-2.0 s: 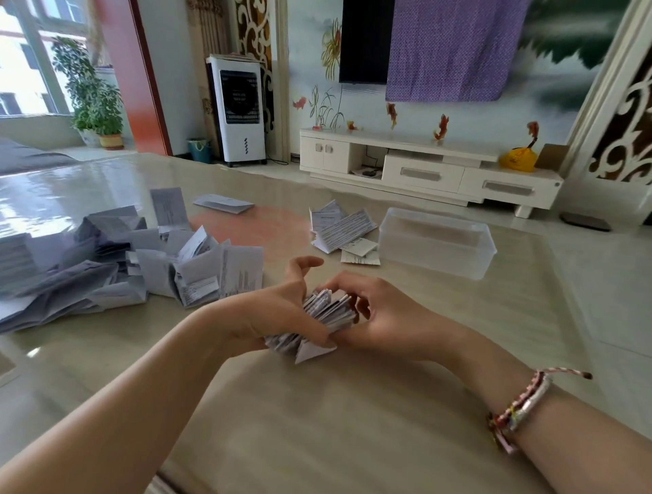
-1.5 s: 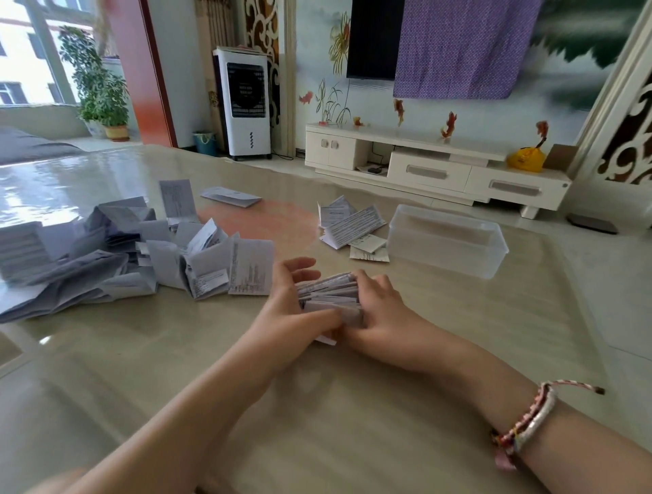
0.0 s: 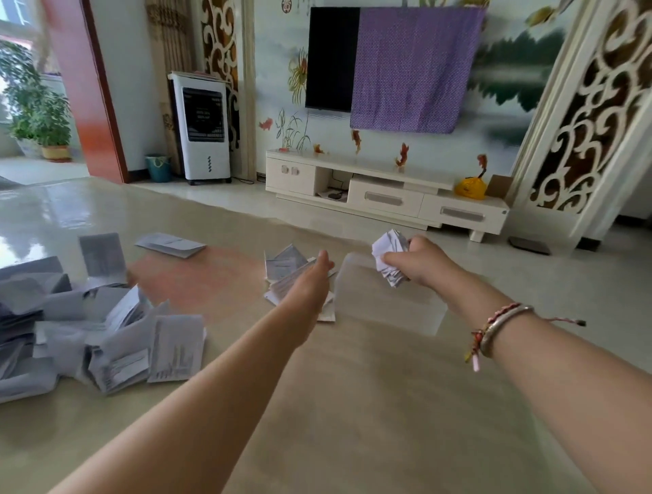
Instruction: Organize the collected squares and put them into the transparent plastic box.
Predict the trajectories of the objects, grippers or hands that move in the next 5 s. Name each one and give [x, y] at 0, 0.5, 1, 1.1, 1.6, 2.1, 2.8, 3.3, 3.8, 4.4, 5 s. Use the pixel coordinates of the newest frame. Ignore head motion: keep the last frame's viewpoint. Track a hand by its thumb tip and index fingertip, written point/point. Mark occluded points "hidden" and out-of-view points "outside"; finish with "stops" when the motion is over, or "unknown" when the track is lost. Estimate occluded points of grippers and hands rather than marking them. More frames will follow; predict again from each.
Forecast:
thick bundle of folded paper squares: [390, 256] [374, 302] [382, 309] [381, 310] [383, 311] [389, 309] [398, 310] [401, 316] [406, 311] [399, 306] [399, 306]
transparent plastic box: [389, 295] [393, 300] [393, 299] [393, 300] [397, 300] [394, 300] [391, 301] [395, 303] [400, 301] [405, 304] [405, 304]
long folded printed leaflet: [288, 284] [288, 284] [288, 284] [288, 284] [288, 284] [288, 284] [288, 284] [288, 284] [288, 284] [286, 290] [283, 297]
left hand: [329, 248]/[344, 263] [348, 273]/[357, 269] [381, 278]/[374, 280] [383, 276]/[378, 284] [396, 276]/[383, 292] [401, 271]/[391, 284] [401, 271]/[385, 287] [427, 286]/[413, 287] [418, 263]/[411, 283] [315, 266]/[336, 263] [251, 330]/[265, 323]
right hand: [383, 257]/[394, 261] [365, 300]/[385, 287] [367, 301]/[386, 294] [367, 302]/[381, 299] [394, 285]/[390, 305] [413, 290]/[409, 305] [427, 280]/[425, 284] [429, 281]/[429, 293] [435, 275]/[436, 287] [398, 264]/[387, 260] [299, 285]/[292, 284]

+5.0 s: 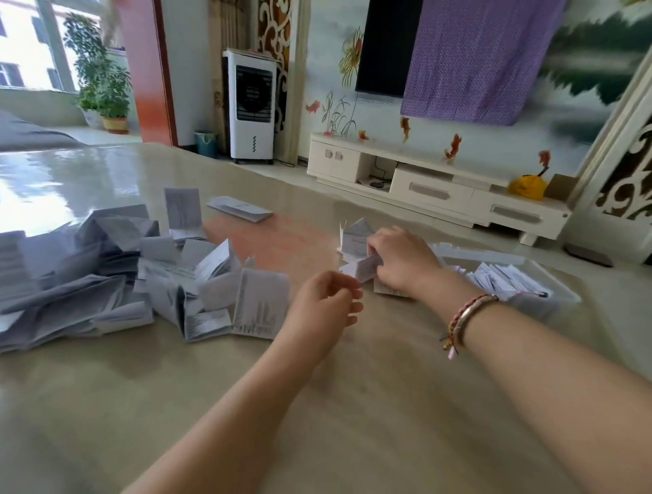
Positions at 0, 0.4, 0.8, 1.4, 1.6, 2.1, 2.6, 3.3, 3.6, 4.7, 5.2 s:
long folded printed leaflet: [362, 268] [374, 295] [348, 314] [322, 281] hidden hidden hidden hidden hidden hidden hidden
small white folded paper: hidden hidden [361, 246] [369, 268] [345, 284] [337, 299] hidden hidden hidden hidden hidden
folded printed paper square: [356, 237] [356, 237] [356, 237] [356, 237] [356, 237] [365, 243] [362, 298] [337, 296] [337, 297] hidden hidden
cream paper square with QR code: [393, 288] [393, 288] [393, 288] [393, 288] [393, 288] [393, 288] [393, 288] [393, 288] [386, 286] [363, 304] [359, 307]
left hand: [341, 294]/[358, 288] [373, 292]/[373, 281] [319, 311]/[352, 297] [342, 267]/[332, 258] [342, 276]/[338, 262] [334, 291]/[341, 283] [344, 301]/[339, 246] [317, 286]/[345, 268] [321, 291]/[341, 268] [351, 296]/[352, 277] [346, 295]/[329, 241]
right hand: [379, 258]/[372, 255] [374, 282]/[373, 275] [369, 250]/[376, 230] [371, 267]/[372, 266] [353, 286]/[355, 285] [389, 239]/[382, 240] [365, 281]/[361, 278] [351, 260]/[368, 240] [368, 242]/[374, 261] [393, 301]/[364, 296] [391, 289]/[400, 291]

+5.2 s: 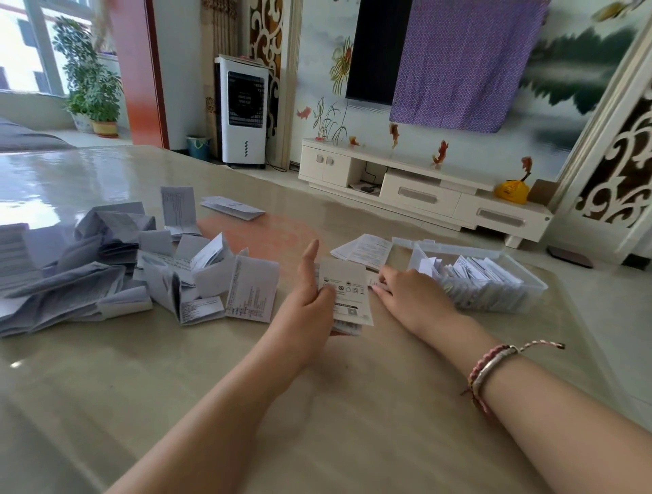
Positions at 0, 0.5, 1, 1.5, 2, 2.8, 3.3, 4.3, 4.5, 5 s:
cream paper square with QR code: [345, 293] [316, 320] hidden hidden hidden hidden hidden hidden hidden hidden
cream paper square with text: [378, 282] [342, 286] [236, 301] [185, 314] hidden hidden hidden hidden hidden hidden
white folded leaflet square: [252, 288] [252, 288] [253, 286] [254, 283] [203, 317] hidden hidden hidden hidden hidden
plain white folded paper: [213, 278] [213, 278] hidden hidden hidden [235, 313] [224, 325] [171, 294] [197, 292] hidden
folded leaflet with bold print and barcode: [209, 253] [209, 253] [209, 253] [209, 253] [209, 253] [209, 253] [209, 253] [241, 236] [243, 241] [240, 295]
left hand: [332, 281]/[317, 232] [307, 302]/[322, 286] [219, 293]/[236, 287] [160, 306]/[200, 280] [201, 291]/[215, 290] [203, 300]/[227, 284] [176, 275]/[214, 278] [109, 277]/[138, 256] [159, 273]/[171, 244] [219, 282]/[238, 278]
right hand: [376, 279]/[384, 282] [344, 293]/[347, 305] [227, 314]/[254, 328] [269, 273]/[275, 274] [218, 297]/[218, 299] [251, 297]/[231, 284] [220, 301]/[207, 301] [271, 229]/[255, 215] [256, 255]/[249, 233] [252, 327]/[228, 280]

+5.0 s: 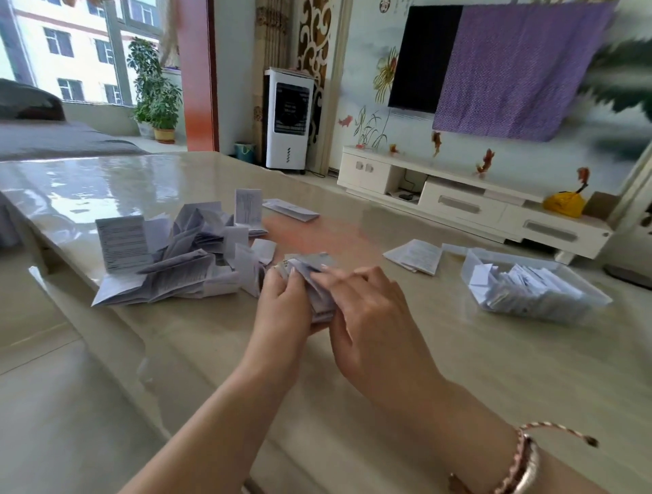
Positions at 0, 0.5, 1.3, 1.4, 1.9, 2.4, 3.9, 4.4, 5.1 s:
folded leaflet with bold print and barcode: [314, 285] [315, 292] [324, 315] [324, 316] [326, 307] [318, 316] [236, 336] [232, 329] hidden
small folded printed slip: hidden hidden hidden hidden hidden hidden [247, 303] [228, 303] hidden
plain white folded paper: [248, 269] [248, 269] [248, 269] [248, 269] [248, 269] [248, 269] [248, 269] [264, 254] [276, 308]
left hand: [301, 272]/[314, 270] [296, 249]/[314, 258] [323, 292]/[318, 281] [326, 294]/[325, 282] [320, 279]/[323, 274] [329, 301]/[344, 293] [241, 275]/[259, 291] [230, 301]/[242, 291] [265, 275]/[279, 282]
right hand: [336, 310]/[313, 270] [324, 336]/[298, 273] [306, 358]/[325, 287] [307, 360]/[321, 287] [327, 308]/[353, 314] [322, 300]/[325, 296] [252, 303]/[247, 307] [274, 241]/[273, 249] [283, 291]/[282, 300]

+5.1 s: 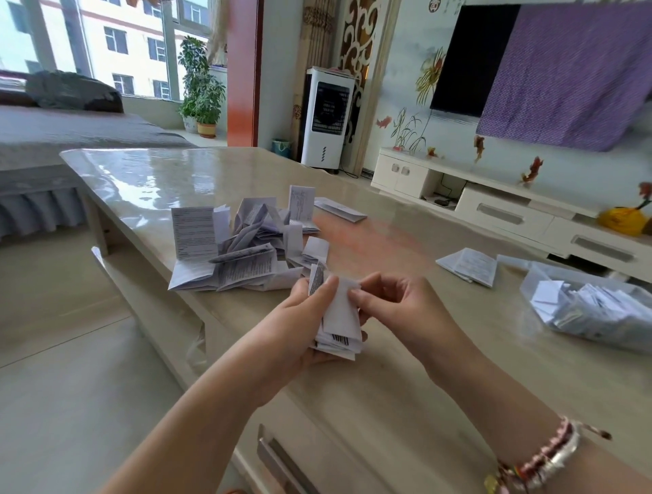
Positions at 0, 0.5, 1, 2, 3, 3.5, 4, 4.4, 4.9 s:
plain white folded paper: [341, 308] [342, 303] [320, 303] hidden hidden hidden hidden hidden hidden
small white folded paper: [316, 250] [316, 250] [316, 250] [329, 304] [310, 295] hidden hidden hidden hidden
small white folded paper: [293, 240] [293, 240] [293, 240] [293, 240] [338, 275] [326, 283] [195, 228] [190, 233] [268, 237]
densely printed folded leaflet: [248, 268] [248, 268] [248, 268] [248, 268] [248, 268] [248, 268] [244, 262] [241, 257] [296, 262]
loose heap of folded leaflets: [234, 245] [234, 245] [234, 245] [234, 245] [234, 245] [234, 245] [234, 245] [231, 235] [271, 218]
left hand: [340, 274]/[347, 282] [330, 270]/[351, 286] [302, 281]/[317, 284] [334, 269]/[326, 282] [309, 287]/[309, 279] [335, 278]/[345, 277] [198, 235]/[214, 226] [196, 241]/[199, 228] [271, 244]/[277, 239]
right hand: [352, 291]/[349, 301] [352, 290]/[351, 298] [340, 268]/[336, 242] [330, 290]/[333, 308] [364, 269]/[351, 267] [325, 264]/[323, 236] [255, 256]/[260, 230] [245, 272]/[239, 264] [295, 275]/[296, 258]

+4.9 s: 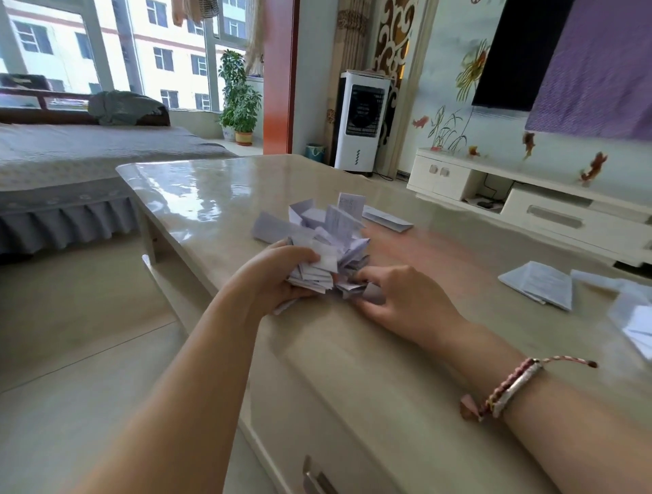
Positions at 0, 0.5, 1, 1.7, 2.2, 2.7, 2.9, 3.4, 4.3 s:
small white folded paper: [316, 254] [360, 250] hidden hidden hidden hidden hidden hidden hidden
small white folded paper: [369, 292] [450, 311] [476, 283] [443, 336] [361, 316] hidden hidden hidden hidden
densely printed folded leaflet: [349, 284] [441, 294] [441, 294] [441, 294] [415, 302] [397, 309] [403, 314] [370, 307] hidden
folded paper square: hidden hidden hidden hidden hidden [421, 272] [421, 272] [418, 290] [345, 299]
loose heap of folded leaflets: [321, 234] [336, 241] stops
left hand: [319, 260]/[324, 255] [367, 258]/[366, 247] [435, 312]/[439, 277] [448, 335]/[448, 316] [367, 319]/[379, 307] [399, 320]/[428, 311] [382, 292]/[412, 312] [363, 310]/[372, 303] [339, 292]/[340, 282]
right hand: [346, 295]/[345, 275] [449, 328]/[453, 311] [499, 279]/[503, 279] [450, 330]/[445, 327] [431, 291]/[418, 287] [417, 315]/[404, 309] [418, 320]/[408, 320] [415, 294]/[401, 292] [409, 259]/[404, 244]

